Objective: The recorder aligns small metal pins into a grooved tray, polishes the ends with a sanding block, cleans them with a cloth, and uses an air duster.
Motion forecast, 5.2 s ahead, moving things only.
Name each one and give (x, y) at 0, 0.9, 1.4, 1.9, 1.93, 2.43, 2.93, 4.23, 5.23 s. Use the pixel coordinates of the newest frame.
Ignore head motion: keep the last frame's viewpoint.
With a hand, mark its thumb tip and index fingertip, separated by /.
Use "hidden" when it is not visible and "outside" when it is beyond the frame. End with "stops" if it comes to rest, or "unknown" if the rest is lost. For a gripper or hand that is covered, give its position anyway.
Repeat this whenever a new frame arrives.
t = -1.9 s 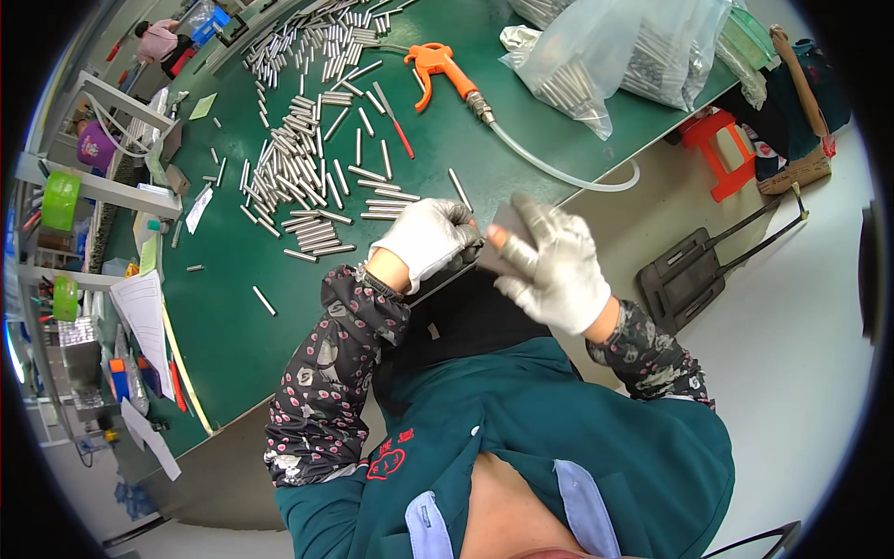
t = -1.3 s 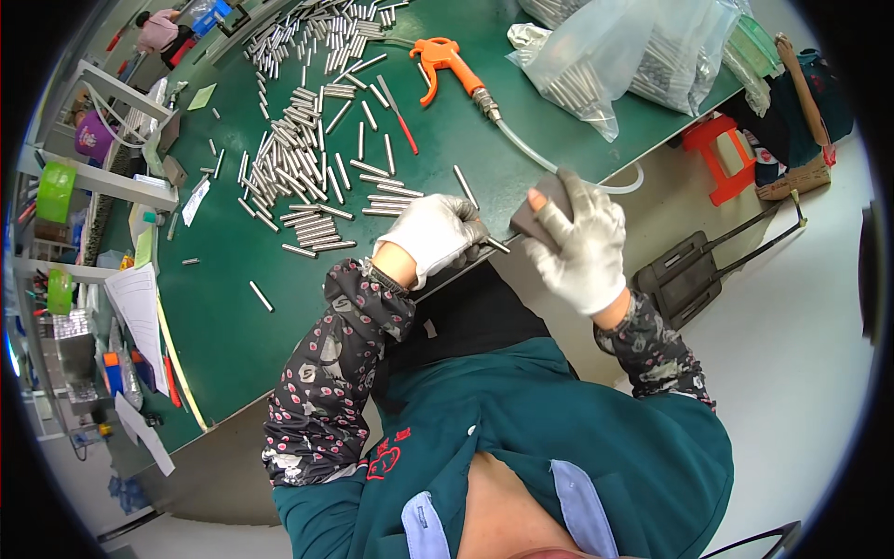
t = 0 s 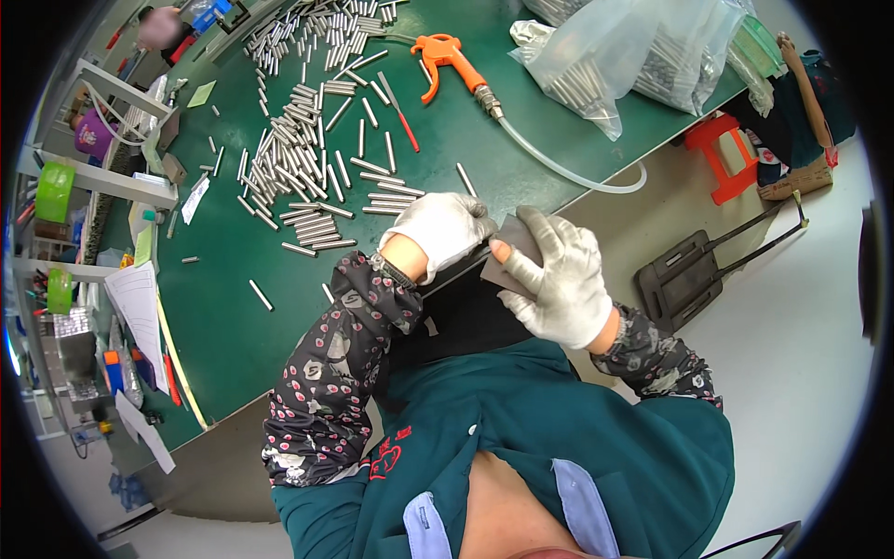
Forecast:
brown sanding block: (514, 256) (536, 230) (521, 253) (531, 239) (548, 218) (525, 255) (520, 252) (536, 226) (550, 211)
left hand: (488, 227)/(474, 223) (499, 231)/(486, 227) (500, 231)/(485, 228) (497, 233)/(486, 226) (497, 233)/(485, 226) (485, 236)/(474, 223) (482, 239)/(470, 228) (477, 248)/(466, 241) (476, 252)/(469, 241)
right hand: (522, 274)/(513, 228) (535, 264)/(525, 216) (528, 267)/(518, 220) (530, 278)/(518, 231) (538, 263)/(531, 215) (522, 299)/(511, 250) (522, 285)/(512, 239) (535, 250)/(534, 204) (537, 259)/(530, 214)

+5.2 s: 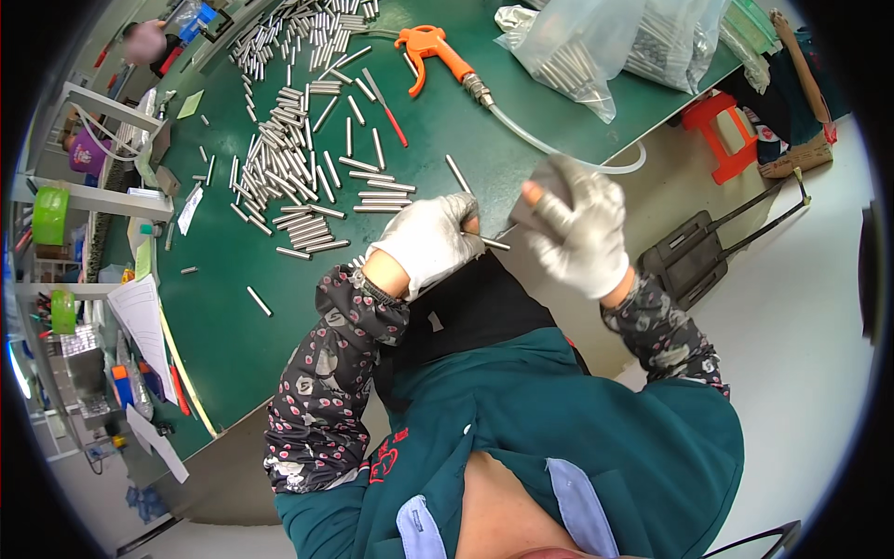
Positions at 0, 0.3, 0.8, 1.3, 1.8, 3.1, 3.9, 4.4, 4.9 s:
brown sanding block: (545, 198) (540, 210) (562, 183) (524, 93) (530, 100) stops
metal pin: (492, 243) (489, 243) (493, 240) (496, 217) hidden hidden hidden hidden hidden
left hand: (473, 244)/(464, 234) (475, 245)/(465, 234) (474, 240)/(465, 231) (475, 213)/(466, 217) (446, 236)/(445, 247) (385, 326)/(348, 269) (388, 316)/(347, 264) (360, 251)/(346, 217) (380, 216)/(381, 191)
right hand: (534, 249)/(524, 202) (527, 254)/(513, 214) (550, 220)/(543, 170) (510, 129)/(522, 72) (473, 242)/(444, 205) (441, 294)/(418, 242) (407, 236)/(399, 199) (413, 197)/(419, 184) (417, 188)/(417, 183)

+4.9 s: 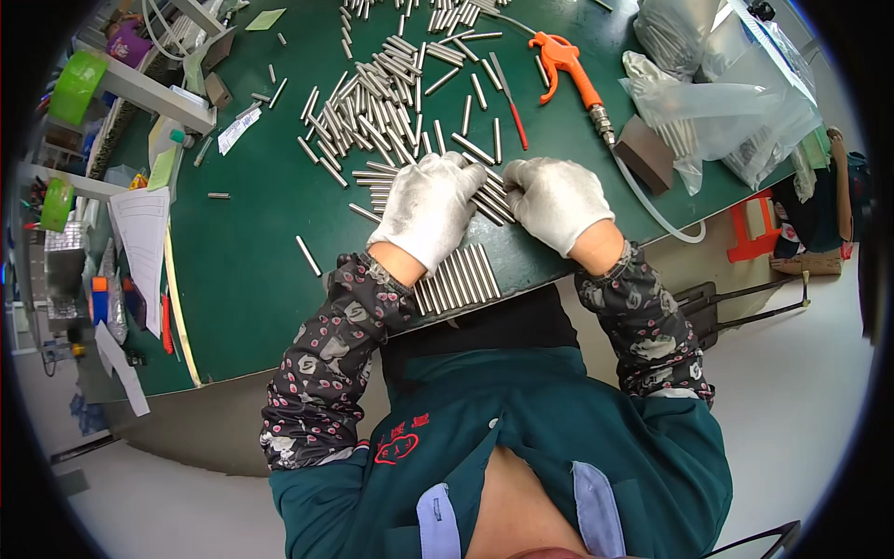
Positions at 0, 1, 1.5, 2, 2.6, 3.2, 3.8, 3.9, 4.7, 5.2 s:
metal pin: (366, 214) (366, 214) (366, 214) (366, 214) (366, 214) (366, 214) (368, 238) (362, 241) (392, 275) hidden
small bunch of metal pins: (494, 197) (539, 201) (516, 193) (517, 265) hidden hidden hidden hidden hidden hidden
small bunch of metal pins: (485, 210) (507, 203) (465, 244) (420, 288) hidden hidden hidden hidden hidden hidden
small bunch of metal pins: (405, 216) (405, 216) (405, 216) (405, 216) (405, 216) (405, 216) (455, 195) (489, 185) (530, 263) hidden
left hand: (465, 205)/(475, 180) (498, 213)/(480, 199) (441, 209)/(433, 209) (436, 322)/(420, 256) (424, 315)/(404, 250) (335, 251)/(328, 217) (360, 241)/(358, 215) (368, 248)/(353, 220) (416, 335)/(389, 250) (416, 327)/(398, 258)
right hand: (514, 191)/(511, 185) (549, 206)/(542, 190) (512, 206)/(526, 187) (522, 306)/(496, 222) (537, 238)/(534, 189) (473, 230)/(454, 202) (477, 183)/(475, 182) (516, 177)/(510, 175) (553, 296)/(523, 214) (537, 286)/(510, 224)

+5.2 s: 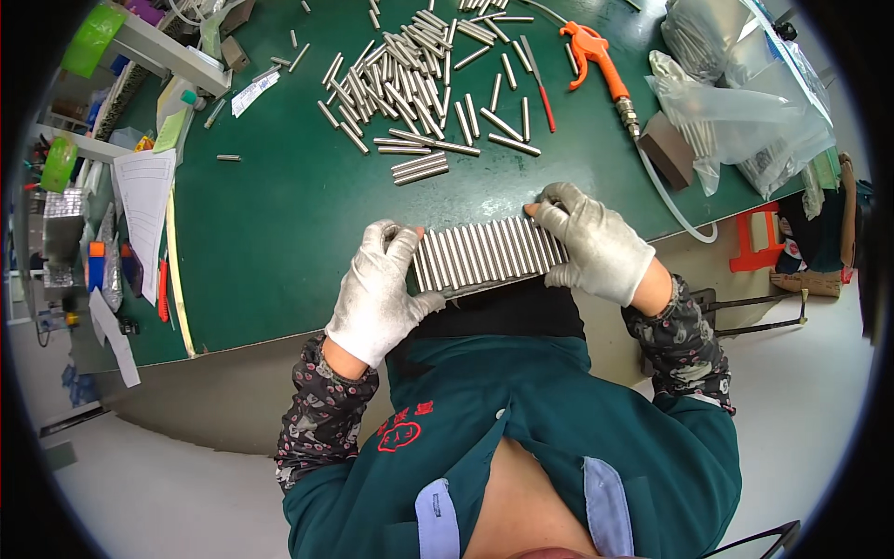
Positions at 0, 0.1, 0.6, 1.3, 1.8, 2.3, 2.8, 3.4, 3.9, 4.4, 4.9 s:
row of metal pins: (489, 253) (487, 253) (491, 252) (491, 252) (483, 254) (487, 254) (483, 255) (479, 254) (478, 243) (475, 241) (486, 245)
small bunch of metal pins: (420, 168) (420, 168) (423, 169) (381, 204) (403, 273) hidden hidden hidden hidden hidden hidden
pair of metal pins: (508, 134) (508, 134) (502, 131) (578, 194) (566, 237) hidden hidden hidden hidden hidden hidden
left hand: (427, 304)/(416, 232) (427, 305)/(417, 233) (411, 194)/(404, 150) (369, 216)/(367, 192) (377, 272)/(398, 236) (414, 308)/(406, 239) (413, 312)/(413, 239) (426, 315)/(425, 238) (505, 263)/(507, 210) (499, 232)/(507, 212) (502, 231)/(503, 219)
right hand: (554, 272)/(532, 207) (552, 274)/(531, 208) (510, 146)/(503, 120) (601, 193)/(585, 186) (592, 254)/(572, 215) (570, 273)/(554, 204) (552, 281)/(537, 208) (545, 291)/(539, 209) (537, 286)/(540, 276) (536, 278)/(540, 275) (535, 308)/(552, 276)

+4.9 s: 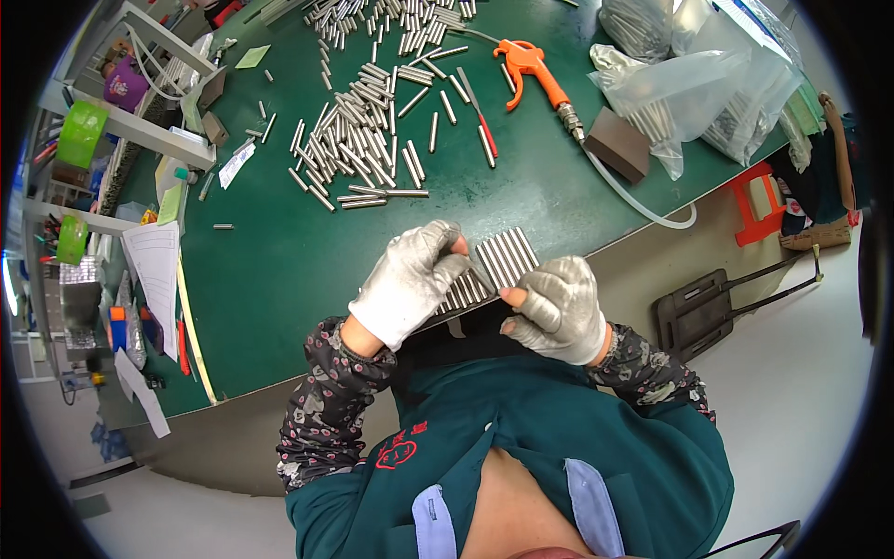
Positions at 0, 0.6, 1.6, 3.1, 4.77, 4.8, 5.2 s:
brown sanding block: (617, 144) (617, 144) (597, 194) (607, 197) (584, 220) (602, 205) (594, 190)
metal pin: (479, 271) (548, 226) (549, 230) (555, 234) (543, 223) (555, 230) (551, 234)
left hand: (460, 263)/(458, 251) (531, 216)/(534, 210) (532, 211)/(534, 212) (538, 215)/(535, 214) (534, 221)/(530, 223) stops
right hand: (501, 329)/(510, 297) (562, 243)/(571, 242) (589, 217)/(598, 161) (579, 237)/(581, 194) (578, 234)/(583, 198) (586, 226)/(592, 192) (580, 221)/(584, 176)

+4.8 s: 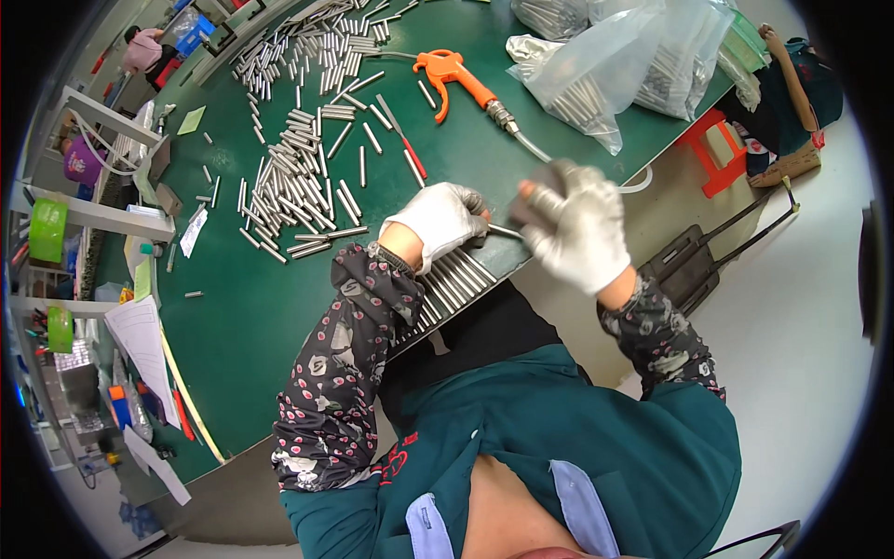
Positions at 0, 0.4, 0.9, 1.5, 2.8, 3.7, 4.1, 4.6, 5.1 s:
row of metal pins: (444, 289) (444, 289) (417, 303) (423, 296) (428, 295) (421, 300) (422, 299) (418, 301) (430, 295)
small bunch of metal pins: (309, 246) (309, 246) (309, 246) (309, 246) (312, 247) (344, 347) (348, 348) hidden hidden
left hand: (482, 229)/(480, 230) (475, 228)/(477, 226) (357, 291)/(352, 255) (434, 377)/(408, 306) (321, 272)/(308, 242) (358, 362)/(326, 318) (383, 379)/(346, 314) (385, 377)/(344, 320) (384, 368)/(345, 321)
right hand: (531, 222)/(530, 186) (526, 218)/(520, 172) (511, 284)/(501, 261) (506, 317)/(479, 265) (505, 309)/(481, 257) (502, 301)/(478, 252) (502, 301)/(479, 253) (493, 311)/(467, 257) (388, 328)/(363, 270)

